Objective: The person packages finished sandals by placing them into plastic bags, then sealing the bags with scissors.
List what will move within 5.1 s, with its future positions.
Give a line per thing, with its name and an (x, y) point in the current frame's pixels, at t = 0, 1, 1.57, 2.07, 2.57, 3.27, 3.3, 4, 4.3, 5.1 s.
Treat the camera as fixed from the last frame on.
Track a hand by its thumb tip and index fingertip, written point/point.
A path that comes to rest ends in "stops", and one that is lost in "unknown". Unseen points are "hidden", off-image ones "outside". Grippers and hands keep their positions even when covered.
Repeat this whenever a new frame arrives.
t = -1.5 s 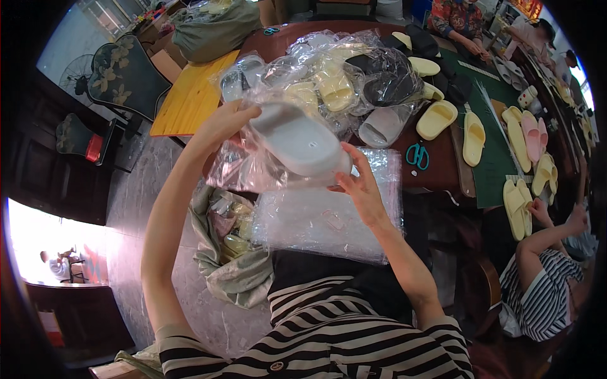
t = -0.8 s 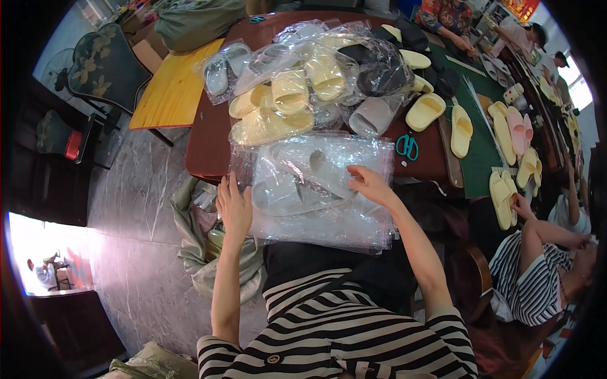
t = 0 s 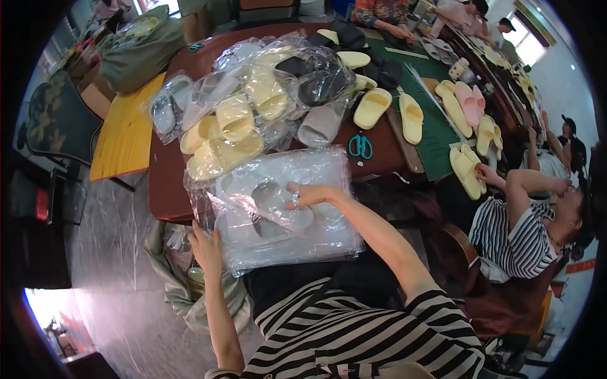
pair of light gray sandals: (280, 207) (328, 193) (373, 191) (410, 131) (410, 117) stops
stack of clear plastic bags: (286, 208) (286, 208) (286, 208) (286, 208) (286, 208) (286, 208) (286, 208) (289, 205) (304, 218) (299, 220)
left hand: (215, 231)/(193, 221) (224, 225)/(216, 209) (247, 210)/(239, 190) (247, 213)/(235, 194) (250, 213)/(241, 193) (233, 210)/(215, 196) (230, 211)/(211, 200) (234, 224)/(226, 224) (244, 232)/(236, 227) (259, 208)/(248, 190)
right hand: (285, 210)/(288, 192) (360, 195)/(360, 192) (397, 200)/(397, 196) (425, 149)/(423, 144) (339, 160)/(338, 139) (319, 266)/(305, 233) (320, 267)/(304, 233) (315, 243)/(300, 231) (332, 256)/(318, 245) (308, 254)/(294, 233)

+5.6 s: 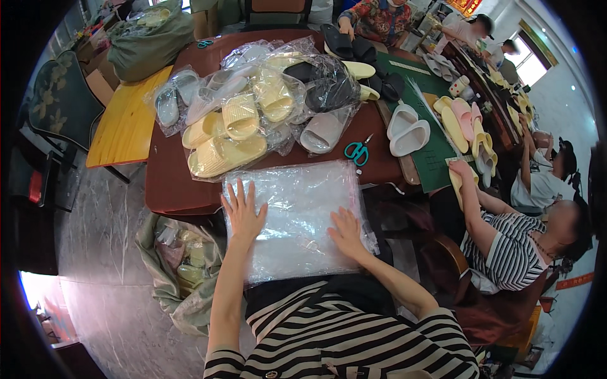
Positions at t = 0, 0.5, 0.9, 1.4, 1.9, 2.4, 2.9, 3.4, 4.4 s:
pair of black sandals: (324, 88) (331, 80) (332, 69) (341, 64) (305, 206) (284, 216) (285, 217) (282, 213) (295, 219)
left hand: (264, 205)/(250, 183) (265, 208)/(251, 185) (265, 208)/(251, 184) (262, 193)/(278, 195) (261, 218)/(268, 199) (246, 229)/(229, 197) (247, 221)/(232, 203) (248, 222)/(237, 202) (234, 182)/(241, 188)
right hand: (326, 233)/(331, 214) (293, 93)/(290, 83) (323, 62)/(319, 64) outside (443, 156)/(433, 161) (369, 209)/(354, 205) (335, 212)/(334, 205) (329, 226)/(318, 190) (342, 220)/(342, 206)

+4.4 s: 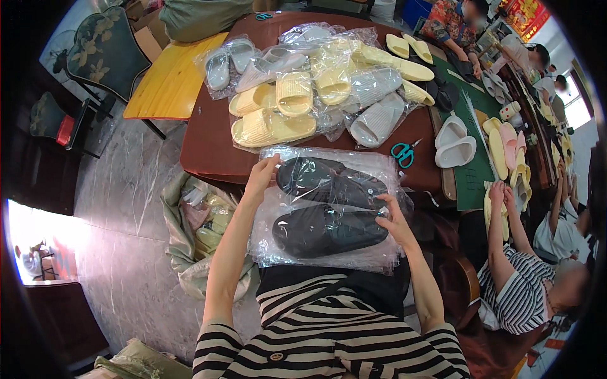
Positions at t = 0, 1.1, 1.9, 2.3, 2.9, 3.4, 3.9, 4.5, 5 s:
pair of black sandals: (330, 207) (359, 201) (474, 141) (442, 131) stops
pair of gray ribbed sandals: (270, 67) (270, 67) (270, 67) (270, 67) (270, 67) (270, 67) (270, 67) (276, 106) (298, 186)
left hand: (276, 157)/(281, 164) (284, 205)/(282, 186) (274, 203)/(279, 185) (275, 208)/(273, 188) (293, 213)/(284, 188) (307, 216)/(307, 186) (307, 194)/(293, 162) (301, 181)/(297, 161) (280, 181)/(280, 171)
right hand: (376, 218)/(379, 204) (395, 222)/(397, 209) (481, 164)/(487, 166) (400, 167)/(400, 151) (356, 226)/(356, 200) (330, 135)/(324, 121) (299, 95)/(300, 90) (316, 100)/(288, 88) (393, 228)/(385, 213)

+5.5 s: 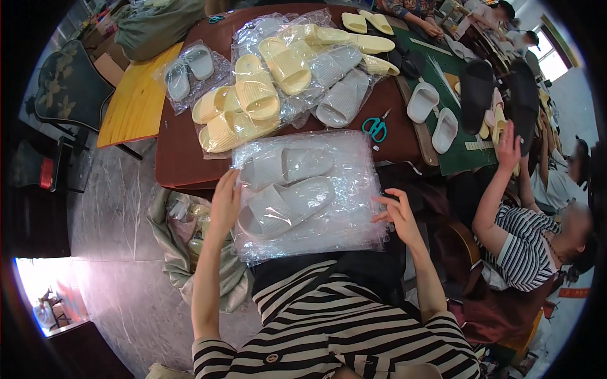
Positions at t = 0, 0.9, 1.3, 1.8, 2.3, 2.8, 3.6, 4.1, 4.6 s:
pair of gray ribbed sandals: (285, 189) (290, 186) (291, 184) (294, 187) (334, 186) (328, 190) (432, 152) (424, 93) (413, 87)
left hand: (240, 187)/(238, 171) (259, 192)/(247, 175) (249, 176)/(237, 164) (245, 154)/(243, 156) (247, 157)/(238, 149) (270, 182)/(259, 161) (279, 186)/(265, 161) stops
right hand: (386, 208)/(386, 192) (322, 189)/(325, 160) (325, 186)/(325, 166) (333, 188)/(331, 171) (370, 196)/(374, 180) (359, 197)/(360, 179) (450, 180)/(455, 176) (431, 105)/(436, 106) (313, 187)/(304, 171)

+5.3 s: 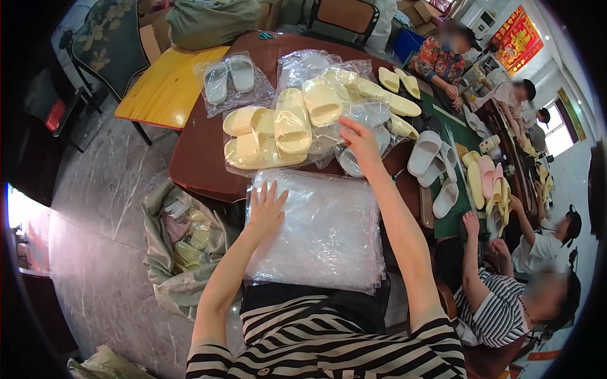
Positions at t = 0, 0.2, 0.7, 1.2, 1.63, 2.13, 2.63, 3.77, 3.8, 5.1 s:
pair of yellow ribbed sandals: (307, 112) (300, 122) (305, 147) (306, 206) (300, 207) (322, 224) (322, 222) (324, 223) (325, 223) (328, 232)
left hand: (284, 213)/(284, 192) (303, 197)/(294, 182) (264, 178)/(284, 165) (248, 194)/(261, 191) (248, 199)/(259, 193) (263, 190)/(266, 193) (270, 187)/(274, 181) (254, 233)/(245, 216) (254, 234)/(245, 218) (277, 218)/(272, 195)
right hand: (341, 132)/(339, 122) (338, 135)/(335, 118) (297, 249)/(292, 220) (371, 227)/(370, 221) (344, 224)/(352, 200) (367, 251)/(374, 219) (364, 241)/(357, 221) (354, 207)/(358, 209) (355, 207)/(358, 210) (357, 238)/(361, 214)

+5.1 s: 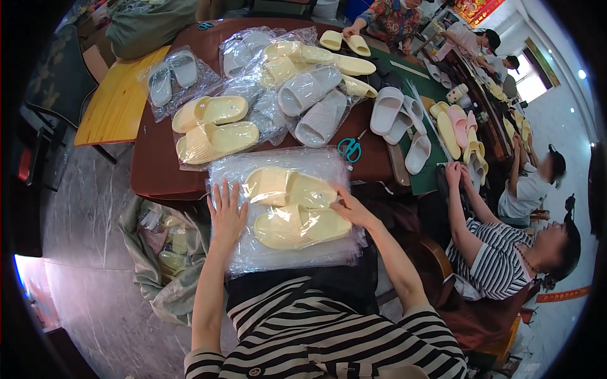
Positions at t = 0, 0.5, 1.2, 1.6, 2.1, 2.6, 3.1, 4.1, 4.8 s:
pair of yellow ribbed sandals: (297, 208) (339, 203) (418, 111) (401, 106) stops
pair of yellow ribbed sandals: (215, 129) (215, 129) (215, 129) (215, 129) (215, 129) (211, 126) (202, 111) (267, 209) (271, 210)
left hand: (245, 205)/(234, 183) (245, 206)/(242, 185) (251, 208)/(245, 186) (246, 210)/(241, 188) (253, 207)/(247, 186) (254, 201)/(244, 178) (254, 210)/(242, 175) (221, 196)/(224, 191) (233, 198)/(224, 185)
right hand: (329, 209)/(329, 184) (369, 216)/(372, 205) (418, 124)/(427, 124) (364, 129)/(372, 111) (310, 227)/(303, 211) (216, 144)/(219, 140) (217, 109)/(224, 105) (267, 268)/(270, 266) (318, 197)/(316, 189)

